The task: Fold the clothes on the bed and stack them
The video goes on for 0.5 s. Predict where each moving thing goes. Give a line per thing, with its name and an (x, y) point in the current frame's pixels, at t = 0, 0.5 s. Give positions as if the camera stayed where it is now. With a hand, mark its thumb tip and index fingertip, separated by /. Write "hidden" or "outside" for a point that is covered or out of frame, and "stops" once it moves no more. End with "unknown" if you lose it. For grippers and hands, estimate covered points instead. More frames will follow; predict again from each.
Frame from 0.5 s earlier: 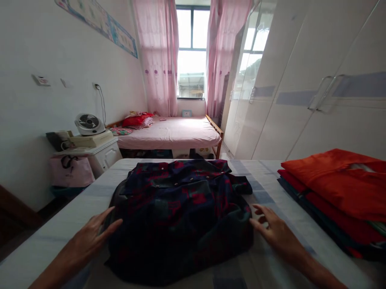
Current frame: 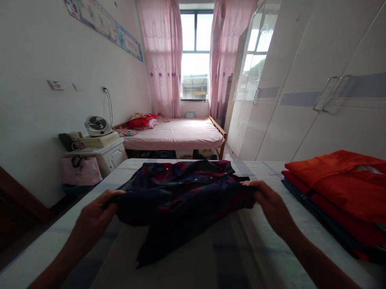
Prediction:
dark navy shirt with red and green pattern: (184, 199) (189, 234)
right hand: (252, 193)/(245, 189) (274, 223)/(267, 219)

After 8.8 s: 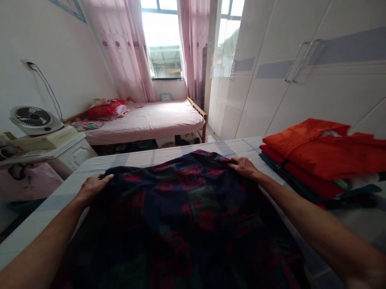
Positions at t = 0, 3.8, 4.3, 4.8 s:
dark navy shirt with red and green pattern: (175, 217) (176, 204) (177, 214) (182, 218)
left hand: (113, 174)/(109, 175) (74, 246)/(74, 243) (51, 273)/(54, 252) (62, 282)/(63, 258)
right hand: (228, 163)/(230, 163) (278, 200)/(272, 198) (281, 194)/(275, 194) (276, 214)/(272, 210)

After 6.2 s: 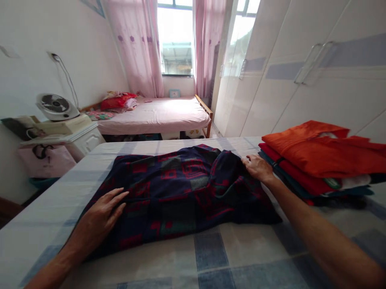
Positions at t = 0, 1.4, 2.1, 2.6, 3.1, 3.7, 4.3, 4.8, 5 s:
left hand: (127, 206)/(131, 193) (171, 192)/(162, 177) (139, 193)/(135, 193) (152, 215)/(142, 205) (129, 201)/(130, 193) (132, 210)/(128, 196) (178, 209)/(182, 192) (116, 172)/(121, 166) (119, 163)/(126, 156)
right hand: (243, 158)/(245, 157) (234, 177)/(231, 166) (250, 192)/(245, 188) (249, 192)/(245, 190) (247, 198)/(244, 201) (254, 205)/(245, 206) (255, 212)/(245, 207) (240, 171)/(236, 169) (222, 146)/(220, 146)

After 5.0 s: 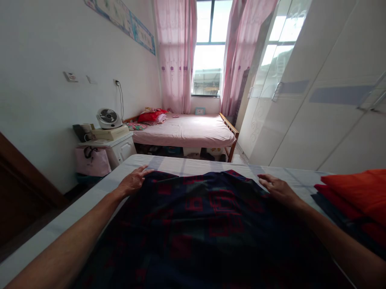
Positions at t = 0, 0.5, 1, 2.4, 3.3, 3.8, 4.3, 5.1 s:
dark navy shirt with red and green pattern: (202, 229) (197, 225) (197, 223) (204, 245) (198, 246) (197, 248) (202, 250) (199, 246)
left hand: (146, 180)/(154, 172) (150, 178)/(150, 178) (139, 163)/(138, 168) (113, 218)/(125, 216) (198, 259)/(204, 227) (197, 258)/(203, 226) (194, 250)/(200, 222) (142, 199)/(153, 188)
right hand: (260, 179)/(256, 177) (234, 174)/(233, 173) (246, 166)/(244, 168) (279, 227)/(267, 217) (253, 173)/(251, 175) (268, 254)/(262, 258) (269, 204)/(258, 198) (243, 195)/(240, 185)

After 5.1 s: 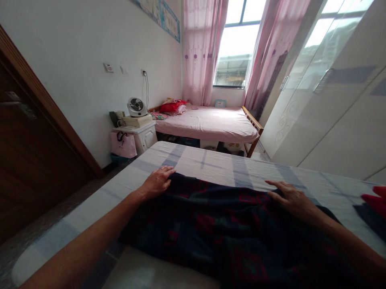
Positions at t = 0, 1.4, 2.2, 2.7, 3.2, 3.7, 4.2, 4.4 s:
dark navy shirt with red and green pattern: (220, 229) (214, 224) (225, 230) (244, 234) (228, 229) (220, 227) (228, 228) (232, 233)
left hand: (170, 180)/(179, 172) (159, 190)/(161, 177) (202, 254)/(207, 228) (214, 227)/(213, 220) (179, 190)/(175, 189) (176, 195)/(173, 189) (231, 251)/(239, 227) (230, 254)/(237, 230)
right hand: (269, 192)/(265, 182) (292, 188)/(285, 187) (312, 238)/(294, 229) (323, 254)/(305, 245) (283, 202)/(278, 200) (289, 200)/(284, 198) (364, 247)/(359, 259) (376, 260)/(367, 258)

